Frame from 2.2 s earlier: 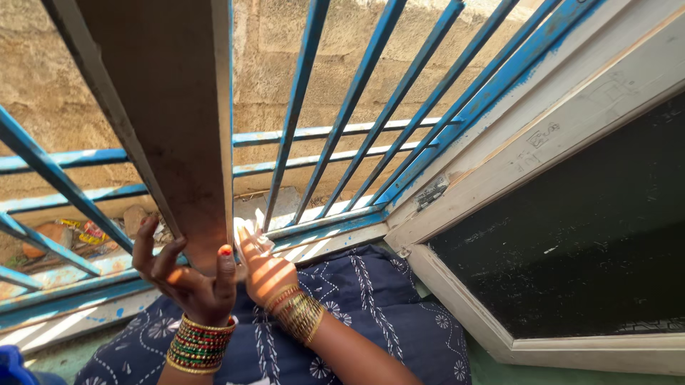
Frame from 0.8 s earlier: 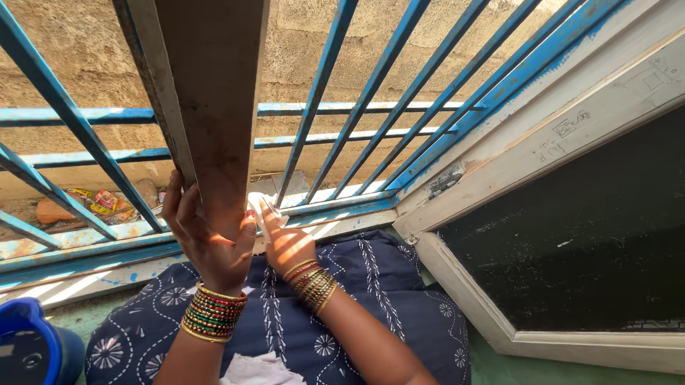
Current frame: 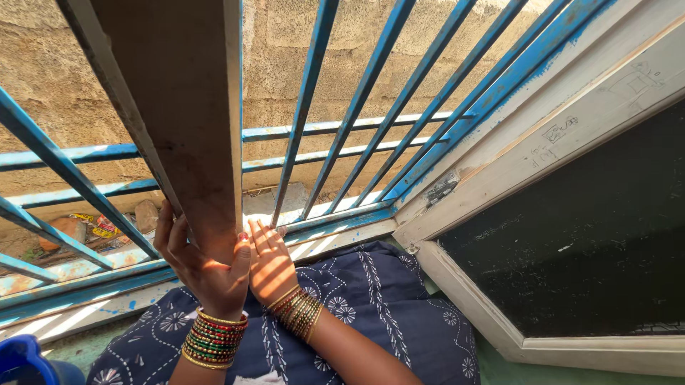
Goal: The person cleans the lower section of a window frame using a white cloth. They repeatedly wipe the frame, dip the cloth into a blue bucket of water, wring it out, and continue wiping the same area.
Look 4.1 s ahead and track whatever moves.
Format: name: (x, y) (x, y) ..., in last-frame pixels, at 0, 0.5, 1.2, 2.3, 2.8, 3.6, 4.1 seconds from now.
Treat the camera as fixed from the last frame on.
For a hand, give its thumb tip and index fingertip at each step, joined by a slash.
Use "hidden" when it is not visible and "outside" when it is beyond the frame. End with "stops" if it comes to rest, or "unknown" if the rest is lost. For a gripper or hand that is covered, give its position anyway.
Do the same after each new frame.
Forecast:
white wiping cloth: (260, 226) (263, 225) (260, 223) (262, 228) (283, 275) (293, 213) (293, 223)
right hand: (240, 264)/(243, 234) (244, 258)/(244, 227) (243, 247)/(248, 225) (246, 255)/(246, 223) (304, 266)/(299, 259) (267, 267)/(282, 219) (266, 261)/(284, 221)

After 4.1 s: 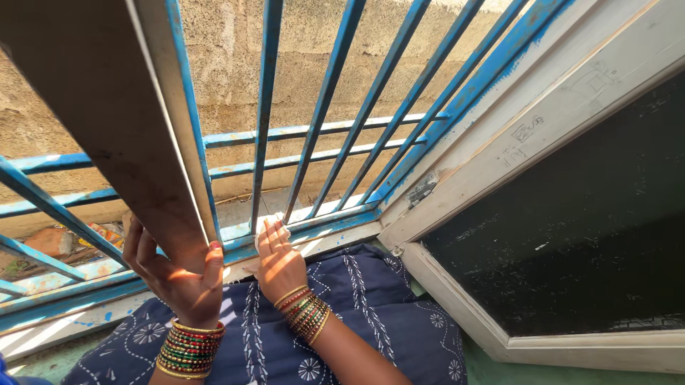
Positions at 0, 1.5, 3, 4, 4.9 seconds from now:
white wiping cloth: (272, 227) (265, 225) (322, 272) (316, 259) (302, 216)
left hand: (215, 242)/(153, 224) (209, 249)/(143, 232) (313, 297)/(314, 259) (308, 285)/(306, 271) (263, 248)/(264, 242)
right hand: (245, 265)/(262, 225) (240, 273)/(256, 224) (327, 272)/(322, 263) (331, 266)/(319, 260) (297, 232)/(297, 222)

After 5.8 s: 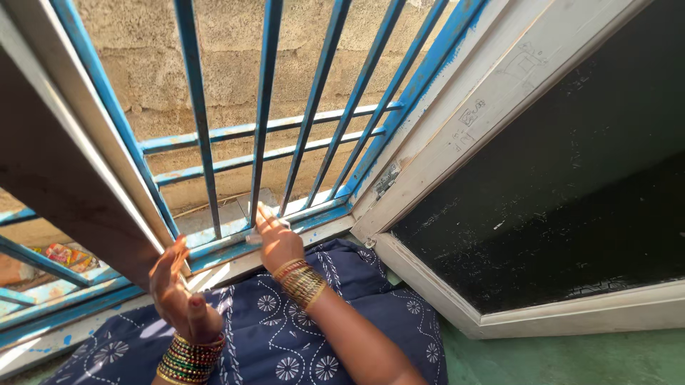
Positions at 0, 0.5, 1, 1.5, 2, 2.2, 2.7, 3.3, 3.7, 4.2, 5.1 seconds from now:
white wiping cloth: (262, 222) (269, 227) (283, 262) (298, 211) (290, 220) (299, 209) (295, 206) (291, 219) (294, 217) (295, 210) (286, 290)
left hand: (195, 294)/(171, 247) (226, 255)/(209, 219) (232, 253)/(214, 219) (227, 249)/(214, 216) (228, 248)/(214, 216) (225, 248)/(211, 215) (226, 248)/(210, 218) (227, 251)/(208, 217) (227, 251)/(209, 218) (227, 253)/(209, 220) (274, 280)/(269, 256)
right hand: (266, 235)/(257, 219) (283, 248)/(272, 225) (290, 267)/(279, 250) (295, 228)/(296, 206) (297, 233)/(290, 215) (308, 226)/(300, 203) (295, 217)/(291, 200) (306, 238)/(293, 218) (307, 232)/(294, 214) (291, 227)/(299, 220) (293, 278)/(282, 265)

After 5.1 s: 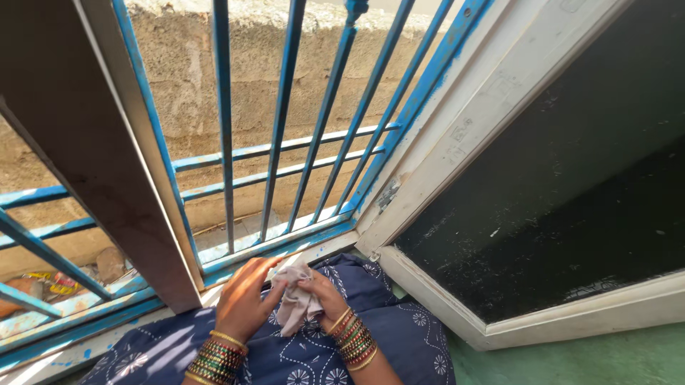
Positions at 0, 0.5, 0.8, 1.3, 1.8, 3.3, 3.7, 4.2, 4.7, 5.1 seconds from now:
white wiping cloth: (294, 293) (286, 266) (284, 274) (310, 279) (293, 306) (323, 205) (324, 207) (329, 209) (322, 203) (325, 208)
left hand: (284, 282)/(278, 260) (274, 267)/(271, 257) (280, 269)/(282, 257) (293, 278)/(289, 276) (297, 286)/(291, 276) (263, 262)/(261, 253) (235, 255)/(218, 231) (223, 255)/(220, 230) (228, 256)/(224, 232) (229, 259)/(223, 234)
right hand: (301, 282)/(290, 269) (312, 268)/(302, 265) (302, 274)/(300, 266) (341, 258)/(336, 256) (301, 299)/(297, 281) (319, 223)/(318, 217) (323, 231)/(320, 214) (338, 226)/(326, 214) (328, 218)/(321, 201) (328, 227)/(320, 210)

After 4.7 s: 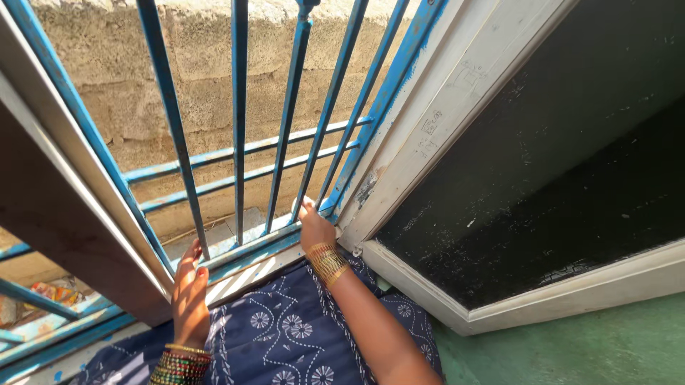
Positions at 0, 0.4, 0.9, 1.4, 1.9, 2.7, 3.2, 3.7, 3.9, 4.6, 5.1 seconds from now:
white wiping cloth: (303, 206) (307, 212) (333, 207) (336, 204) (327, 202) (332, 209) (325, 207) (299, 211) (305, 203) (276, 219) (271, 249)
left hand: (204, 268)/(199, 243) (205, 270)/(199, 245) (206, 266)/(198, 242) (214, 264)/(205, 241) (297, 334)/(291, 301) (331, 350)/(329, 320) (220, 269)/(199, 250) (233, 264)/(191, 234) (241, 260)/(199, 228) stops
right hand: (310, 222)/(302, 205) (310, 230)/(301, 214) (331, 230)/(331, 205) (327, 218)/(331, 199) (324, 219)/(320, 196) (325, 227)/(328, 201) (321, 231)/(318, 206) (301, 226)/(298, 207) (303, 213)/(304, 207) (272, 236)/(270, 213) (268, 255)/(265, 248)

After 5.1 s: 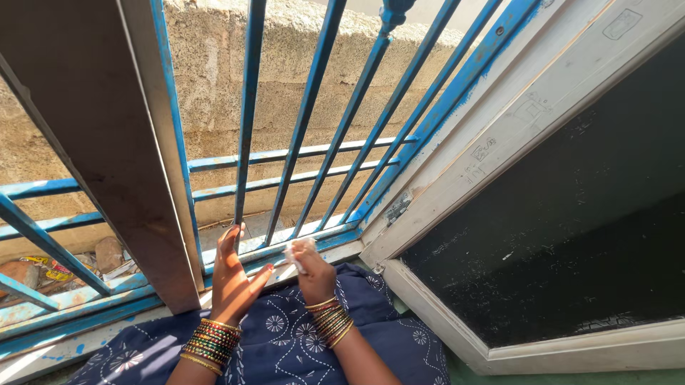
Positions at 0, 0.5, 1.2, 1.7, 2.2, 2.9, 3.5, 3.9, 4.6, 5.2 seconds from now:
white wiping cloth: (299, 253) (274, 248) (246, 246) (218, 261) (219, 261) (246, 358) outside outside stops
left hand: (270, 266)/(237, 226) (268, 269)/(235, 229) (201, 289)/(227, 251) (177, 335)/(166, 287) (191, 317)/(194, 275) outside/(230, 343) outside outside outside/(235, 368) outside/(263, 349)
right hand: (295, 258)/(293, 251) (269, 256)/(274, 246) (246, 263)/(234, 239) (220, 283)/(214, 259) (221, 274)/(212, 255) (242, 375)/(236, 334) outside outside outside outside

